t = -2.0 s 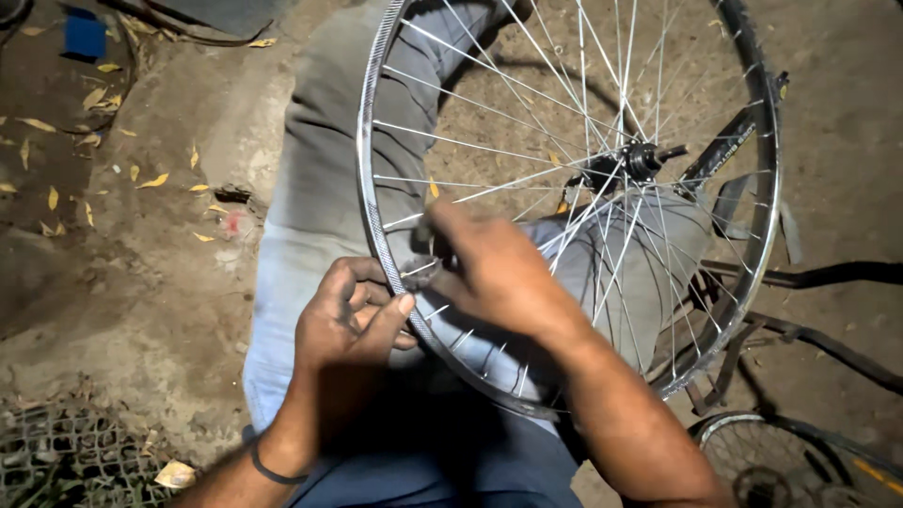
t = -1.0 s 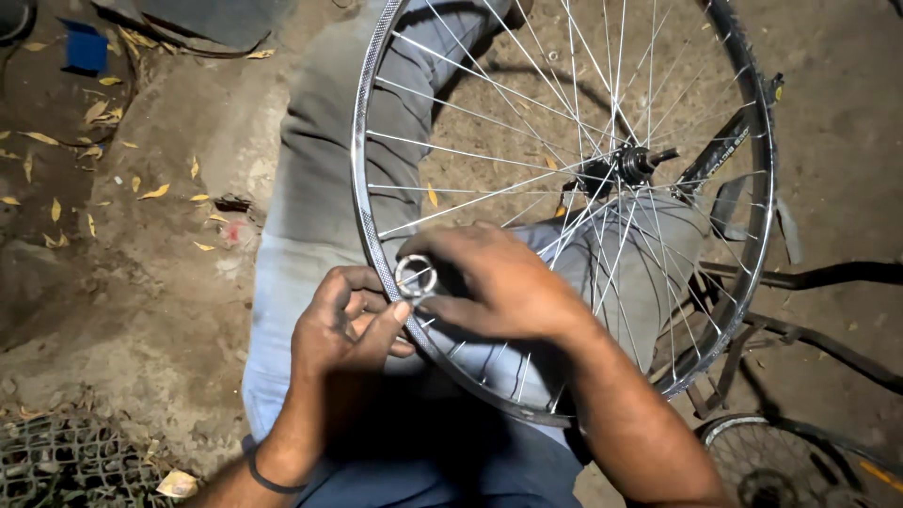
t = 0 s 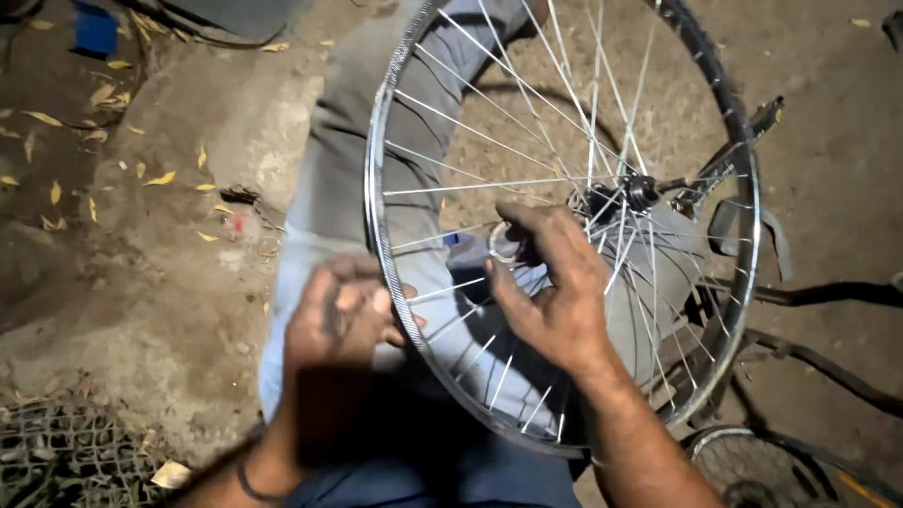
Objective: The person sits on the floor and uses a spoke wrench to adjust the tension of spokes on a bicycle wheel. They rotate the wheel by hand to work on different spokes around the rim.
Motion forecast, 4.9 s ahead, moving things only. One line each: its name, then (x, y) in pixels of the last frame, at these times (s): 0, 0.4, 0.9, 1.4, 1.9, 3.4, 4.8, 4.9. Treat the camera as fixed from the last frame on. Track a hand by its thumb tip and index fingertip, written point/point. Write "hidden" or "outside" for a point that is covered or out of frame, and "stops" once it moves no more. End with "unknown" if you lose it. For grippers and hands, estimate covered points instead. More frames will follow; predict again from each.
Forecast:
small ring-shaped metal spoke wrench: (506, 243) (460, 260) (461, 273) (447, 272) (421, 284) (411, 278) (399, 246) (401, 245)
left hand: (387, 293)/(379, 263) (387, 305)/(385, 290) (383, 305)/(378, 285) (386, 303)/(385, 284) (393, 305)/(393, 283) (408, 290)/(385, 269) (402, 294)/(366, 234) (402, 294)/(367, 239)
right hand: (489, 257)/(503, 206) (446, 288)/(464, 232) (438, 296)/(472, 251) (444, 300)/(451, 248) (431, 303)/(422, 279) (413, 289)/(417, 247) (407, 266)/(420, 241) (407, 271)/(421, 249)

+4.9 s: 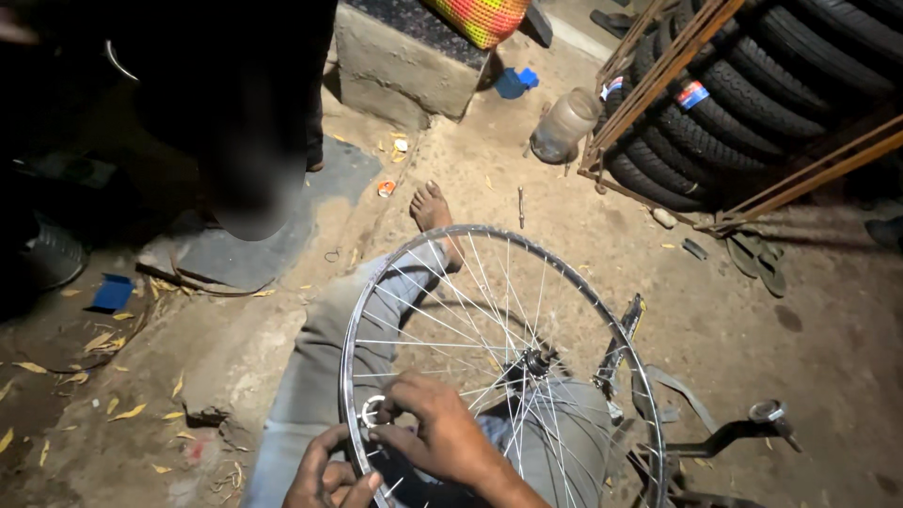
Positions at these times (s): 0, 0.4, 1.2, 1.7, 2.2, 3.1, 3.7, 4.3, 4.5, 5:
silver spoked bicycle wheel without tire: (518, 375) (509, 373) (513, 353) (519, 351) (523, 363) (504, 366) stops
small ring-shaped metal spoke wrench: (377, 412) (426, 411) (379, 424) (399, 408) (370, 388) (364, 400) (369, 393) stops
left hand: (375, 473)/(344, 423) (360, 468)/(356, 454) (353, 453)/(351, 438) (406, 447)/(378, 402) (358, 421)/(342, 394) (329, 416)/(326, 402) (324, 423)/(327, 405) (323, 416)/(325, 401) stops
right hand: (381, 433)/(392, 413) (425, 429)/(424, 388) (387, 431)/(375, 416) (404, 416)/(401, 385) (376, 407)/(384, 391) (364, 411)/(375, 399) (372, 407)/(377, 395) (376, 409)/(378, 390) (374, 409)/(375, 391) (377, 410)/(383, 396)

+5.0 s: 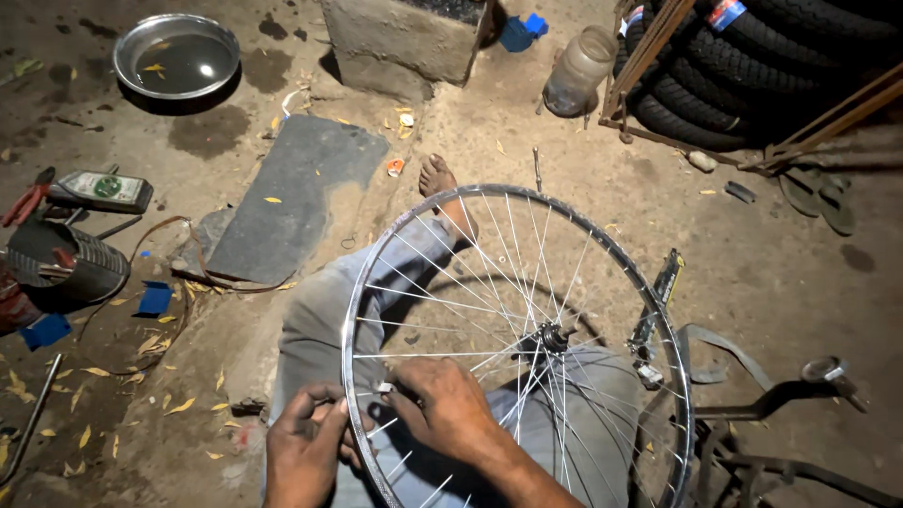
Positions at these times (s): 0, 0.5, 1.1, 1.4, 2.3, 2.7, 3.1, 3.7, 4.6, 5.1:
left hand: (347, 407)/(347, 394) (349, 406)/(350, 389) (353, 402)/(354, 390) (350, 392)/(352, 383) (350, 402)/(352, 390) (348, 402)/(349, 388) (346, 402)/(347, 388) (347, 400)/(345, 385) (349, 412)/(350, 395) (354, 388)/(353, 376)

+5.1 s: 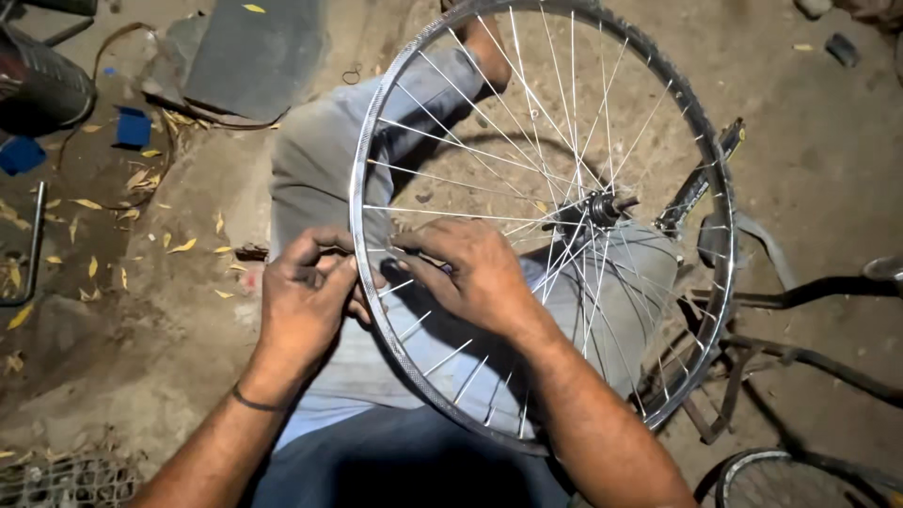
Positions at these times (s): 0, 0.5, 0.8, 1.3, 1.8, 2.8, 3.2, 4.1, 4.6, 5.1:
silver spoked bicycle wheel without tire: (567, 217) (566, 218) (566, 215) (569, 214) (567, 220) (563, 237) stops
small ring-shaped metal spoke wrench: (397, 251) (397, 251) (395, 249) (388, 245) (392, 255) (393, 263) (379, 261) (384, 273) stops
left hand: (356, 263)/(354, 249) (358, 257)/(358, 243) (358, 259)/(358, 244) (370, 278)/(360, 246) (385, 298)/(367, 252) (385, 312)/(369, 266) (383, 315)/(366, 266) (383, 318)/(364, 270) stops
right hand: (406, 270)/(402, 246) (406, 265)/(401, 240) (406, 267)/(403, 240) (408, 252)/(391, 226) (393, 258)/(388, 217) (402, 272)/(401, 258) (390, 263)/(379, 251) (399, 291)/(405, 268) (394, 291)/(394, 263) (388, 294)/(386, 264)

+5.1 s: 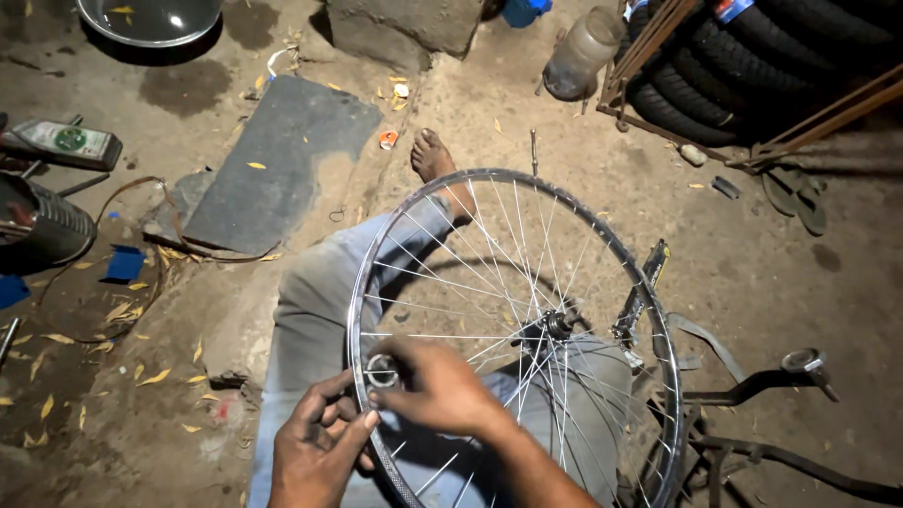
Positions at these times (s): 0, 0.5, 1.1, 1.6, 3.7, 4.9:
silver spoked bicycle wheel without tire: (533, 332) (533, 324) (533, 315) (531, 313) hidden (512, 312)
small ring-shaped metal spoke wrench: (381, 371) (389, 352) (390, 352) (386, 351) hidden (396, 374)
left hand: (372, 418)/(356, 371) (376, 408)/(360, 359) (378, 403)/(359, 351) (379, 401)/(360, 350) unknown
right hand: (383, 389)/(380, 361) (391, 378)/(388, 346) (403, 370)/(394, 331) (393, 341)/(388, 329) (418, 401)/(400, 376) (403, 398)/(393, 355)

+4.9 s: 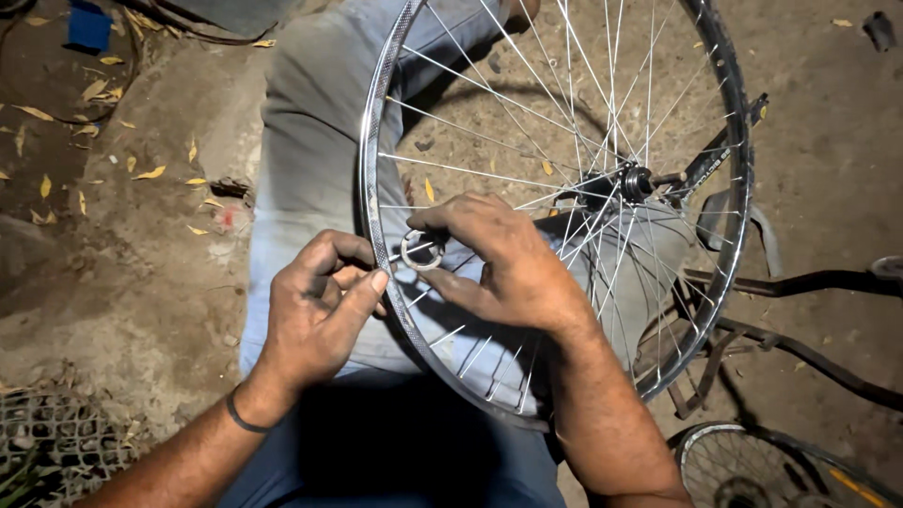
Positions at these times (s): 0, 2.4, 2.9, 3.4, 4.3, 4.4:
silver spoked bicycle wheel without tire: (584, 189) hidden hidden (567, 205) (622, 208) (625, 209)
small ring-shaped metal spoke wrench: (420, 250) hidden hidden (409, 234) (462, 249) (464, 250)
right hand: (426, 279)/(418, 225) (431, 269)/(421, 251) (411, 277)/(423, 252) (417, 267)/(424, 214) (474, 263)/(460, 227) (475, 262)/(461, 231)

